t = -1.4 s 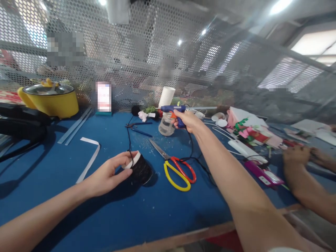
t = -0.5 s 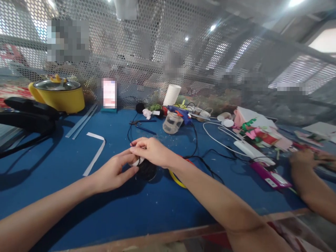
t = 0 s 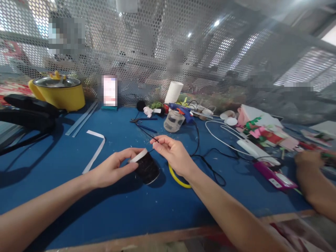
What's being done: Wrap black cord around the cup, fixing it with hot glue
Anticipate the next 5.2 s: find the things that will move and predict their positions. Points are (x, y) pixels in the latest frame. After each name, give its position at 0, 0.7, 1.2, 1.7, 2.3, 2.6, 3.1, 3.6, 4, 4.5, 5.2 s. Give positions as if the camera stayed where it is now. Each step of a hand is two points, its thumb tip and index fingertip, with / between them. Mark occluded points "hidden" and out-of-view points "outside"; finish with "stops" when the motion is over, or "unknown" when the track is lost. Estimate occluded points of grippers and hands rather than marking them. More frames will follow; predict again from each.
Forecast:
paper cup wrapped in black cord: (146, 167) (149, 169) (150, 168) (140, 166) (142, 164) (143, 165) (142, 164) (143, 164) (143, 164) (141, 163) (139, 158)
black cord: (153, 139) (151, 142) (150, 141) (142, 146) (143, 145) (144, 145) (143, 145) (142, 142) (141, 142) (138, 143) (133, 135)
left hand: (138, 163)/(140, 168) (139, 167)/(141, 174) (139, 168)/(141, 173) (143, 170)/(141, 170) (141, 168)/(137, 172) (141, 168)/(138, 172) (141, 168)/(139, 170) (140, 167)/(137, 171) (142, 164)/(137, 170) (142, 161)/(137, 168) (135, 157)/(130, 165)
right hand: (153, 144)/(155, 147) (151, 147)/(153, 151) (154, 145)/(154, 152) (145, 155)/(146, 159) (148, 153)/(149, 158) (149, 153)/(149, 157) (147, 154)/(148, 158) (147, 153)/(148, 157) (146, 153)/(147, 157) (143, 155)/(145, 158) (180, 110)/(182, 117)

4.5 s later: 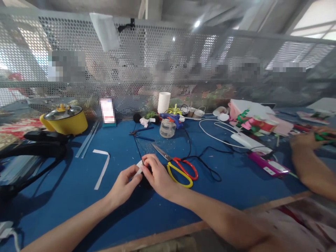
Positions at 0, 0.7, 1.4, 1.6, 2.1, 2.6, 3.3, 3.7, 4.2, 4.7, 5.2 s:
paper cup wrapped in black cord: (143, 174) (141, 170) (141, 167) (142, 165) (140, 163) (140, 159) (141, 160) (142, 159) (143, 157) (146, 156) (147, 157)
blue hot glue gun: (173, 119) (172, 118) (175, 112) (172, 126) (164, 144) (162, 153) (161, 158) (162, 158) (161, 158) (165, 151) (165, 151)
black cord: (140, 155) (136, 147) stops
left hand: (143, 172)/(140, 179) (137, 170)/(135, 177) (138, 168)/(135, 174) (139, 165)/(136, 172) (137, 162)/(133, 171) (135, 161)/(134, 167) (137, 162)/(138, 167) (138, 160)/(138, 166) (138, 158)/(139, 162) (141, 154)/(137, 159) (142, 155)/(138, 161)
right hand: (144, 166)/(145, 169) (171, 120)/(174, 125) (173, 123)/(176, 121) (169, 138)/(168, 133) (159, 152)/(160, 158) (158, 162)/(160, 166) (159, 163)/(159, 164) (160, 164)/(162, 166) (159, 164)/(160, 165) (161, 158)/(164, 163) (161, 158)/(166, 164)

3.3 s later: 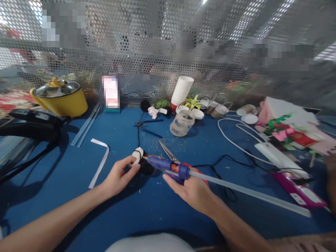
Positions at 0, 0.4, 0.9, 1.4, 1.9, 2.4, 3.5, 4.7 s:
paper cup wrapped in black cord: (144, 162) (145, 160) (146, 159) (150, 159) stops
blue hot glue gun: (170, 168) (171, 168) (170, 167) (175, 159) (175, 158) (172, 162) stops
left hand: (139, 164)/(139, 169) (140, 162)/(139, 168) (141, 160)/(141, 163) (144, 156)/(139, 160) (146, 157)/(140, 162) stops
right hand: (167, 174)/(166, 172) (168, 174)/(169, 175) (166, 173)/(166, 172) (169, 166)/(171, 171) (169, 166)/(173, 173) (167, 169)/(169, 176) (169, 168)/(169, 168) (168, 171)/(169, 175)

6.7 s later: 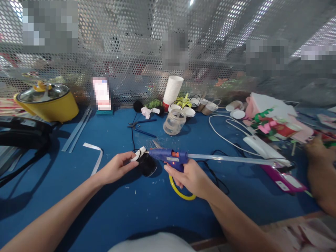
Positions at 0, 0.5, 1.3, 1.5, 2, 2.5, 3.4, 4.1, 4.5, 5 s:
blue hot glue gun: (170, 156) (167, 160) (171, 153) (171, 151) (185, 114) stops
black cord: (133, 141) (133, 141) (133, 141) (133, 141) (133, 141) (133, 141) (145, 139) (149, 141) stops
right hand: (165, 166)/(169, 172) (163, 169)/(166, 174) (166, 164)/(171, 171) (166, 161)/(170, 169) (179, 119)/(181, 125) (187, 112)/(189, 124) (146, 147)/(147, 153) (152, 149)/(157, 154) (153, 147)/(156, 153) (151, 146)/(151, 149)

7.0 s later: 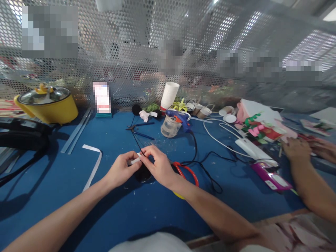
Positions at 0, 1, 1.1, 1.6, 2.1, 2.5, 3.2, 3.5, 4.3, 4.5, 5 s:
paper cup wrapped in black cord: (141, 168) (142, 160) stops
blue hot glue gun: (179, 117) (179, 117) (179, 116) (186, 115) (163, 156) (161, 158) (159, 160) (159, 159) (162, 155) stops
black cord: (140, 148) (132, 140) stops
left hand: (142, 160)/(139, 165) (138, 158)/(134, 161) (138, 158)/(133, 161) (136, 158)/(132, 161) (137, 157)/(134, 161) (137, 157)/(134, 161) (138, 157)/(135, 161) (138, 157)/(134, 161) stops
right hand: (142, 156)/(146, 160) (180, 115)/(183, 125) (176, 117)/(179, 125) (178, 129)/(178, 123) (159, 163)/(161, 166) (158, 165)/(159, 166) (157, 166)/(158, 166) (157, 167)/(158, 167) (159, 164)/(162, 170) stops

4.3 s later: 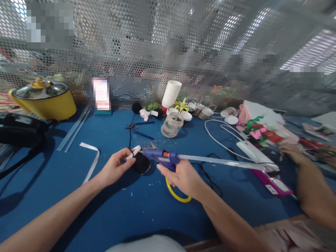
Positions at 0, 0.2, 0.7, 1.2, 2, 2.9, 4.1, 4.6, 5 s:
blue hot glue gun: (162, 157) (161, 158) (161, 157) (164, 154) (164, 153) (164, 154) (163, 157) (166, 150) (182, 122)
right hand: (158, 166)/(161, 172) (158, 166)/(162, 171) (157, 168)/(161, 172) (159, 164)/(165, 172) (160, 163)/(167, 173) (159, 165)/(166, 173) (158, 168)/(162, 173) (161, 160)/(167, 168) (179, 127)/(180, 132)

